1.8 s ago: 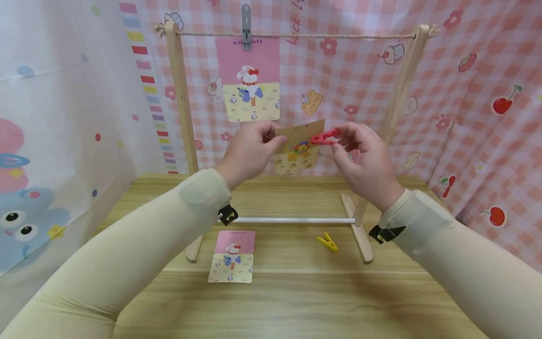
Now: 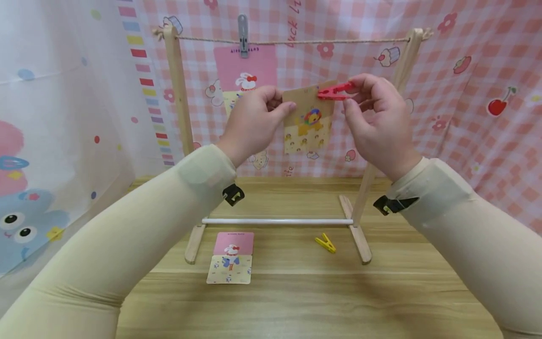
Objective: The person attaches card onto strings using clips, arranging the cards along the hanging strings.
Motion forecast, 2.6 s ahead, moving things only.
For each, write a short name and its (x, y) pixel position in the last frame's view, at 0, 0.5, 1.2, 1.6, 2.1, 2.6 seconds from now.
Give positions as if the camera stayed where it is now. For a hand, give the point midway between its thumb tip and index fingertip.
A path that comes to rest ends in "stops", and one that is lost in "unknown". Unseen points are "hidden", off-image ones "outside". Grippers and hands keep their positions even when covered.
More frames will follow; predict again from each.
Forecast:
brown and yellow lion card: (308, 120) (310, 105) (309, 89) (308, 86) (306, 85) (303, 84)
red clip: (335, 91) (335, 69) (336, 45) (332, 40) (329, 36) (325, 39)
left hand: (290, 111) (293, 95) (294, 78) (292, 75) stops
right hand: (342, 94) (343, 73) (343, 48) (338, 43) (334, 39) (328, 41)

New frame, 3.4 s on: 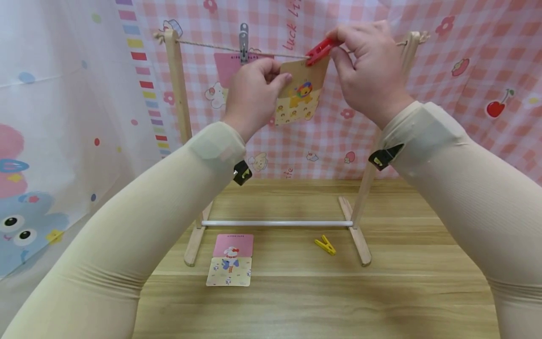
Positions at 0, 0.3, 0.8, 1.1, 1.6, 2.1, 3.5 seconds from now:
red clip: (319, 52) (318, 54) (315, 57) stops
right hand: (321, 51) (318, 54) (315, 57) (314, 59) (312, 58) (312, 58) (311, 53)

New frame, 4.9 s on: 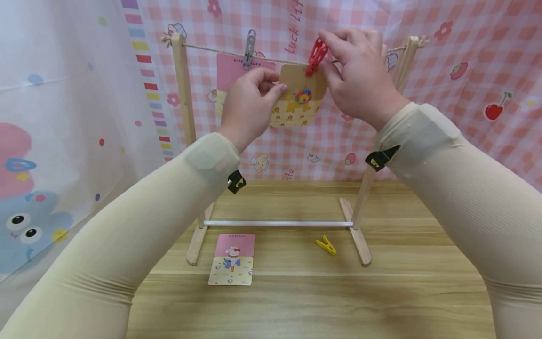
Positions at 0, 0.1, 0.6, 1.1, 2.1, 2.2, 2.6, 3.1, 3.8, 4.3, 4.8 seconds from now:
left hand: (284, 89) (283, 89) (282, 91) (280, 111) (251, 188) (249, 194) (243, 224) (240, 241) (239, 252) stops
right hand: (316, 51) (316, 51) (319, 51) (328, 59) (323, 160) (321, 169) (315, 208) (317, 231) (323, 245) stops

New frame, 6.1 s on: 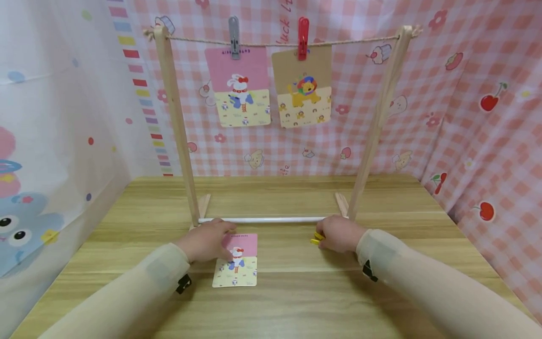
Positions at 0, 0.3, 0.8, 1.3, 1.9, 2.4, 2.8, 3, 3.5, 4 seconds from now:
pink and yellow rabbit card: (236, 260) (236, 260) (238, 260) (240, 262) (241, 263) (241, 261) (246, 258) (249, 255) (253, 244) (255, 239)
yellow clip: (317, 239) (315, 239) (313, 236) (312, 236) (311, 238) (311, 233) (309, 230) (309, 226) (309, 221) (307, 218)
left hand: (236, 241) (233, 241) (234, 245) (234, 248) (233, 246) (234, 241) (238, 236) (240, 232) (242, 224) (243, 220)
right hand: (317, 240) (312, 240) (309, 240) (308, 240) (307, 241) (306, 233) (306, 229) (306, 227) (305, 222) (304, 219)

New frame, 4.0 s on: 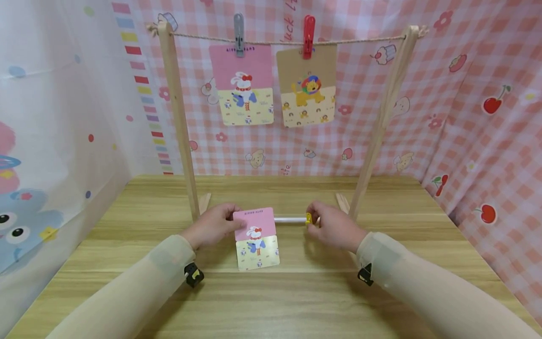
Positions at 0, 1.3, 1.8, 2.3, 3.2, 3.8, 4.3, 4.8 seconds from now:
pink and yellow rabbit card: (256, 239) (260, 222) (262, 215) (265, 208) (269, 198) (274, 188) (282, 178) (293, 167)
yellow clip: (309, 218) (306, 210) (306, 205) (308, 198) (312, 185) (316, 175) (321, 163) (330, 149)
left hand: (244, 220) (251, 209) (252, 204) (254, 198) (255, 191) (260, 181) (269, 172) (279, 161)
right hand: (305, 219) (304, 210) (305, 206) (307, 199) (311, 186) (315, 177) (321, 166) (330, 152)

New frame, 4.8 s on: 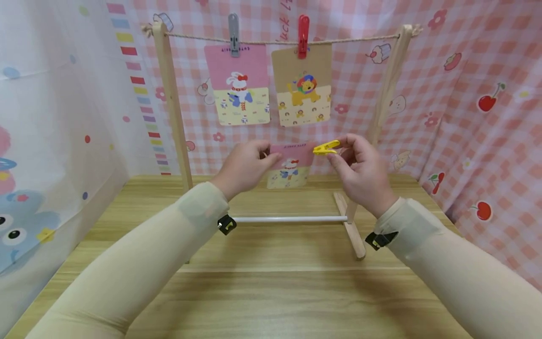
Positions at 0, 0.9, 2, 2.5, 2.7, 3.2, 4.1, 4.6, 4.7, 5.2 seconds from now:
pink and yellow rabbit card: (290, 167) (305, 144) (341, 112) (351, 95) (353, 92) (351, 86) (347, 88) (344, 85) stops
yellow clip: (326, 148) (342, 121) (370, 64) (381, 37) (381, 33) (377, 32) (372, 38) (374, 38) (373, 37) (370, 41)
left hand: (276, 161) (291, 138) (323, 105) (335, 90) (338, 87) (339, 82) (336, 80) (334, 78) (334, 75) (337, 74)
right hand: (326, 151) (344, 124) (371, 69) (381, 41) (382, 36) (379, 35) (373, 39) (374, 39) (374, 37) (370, 41)

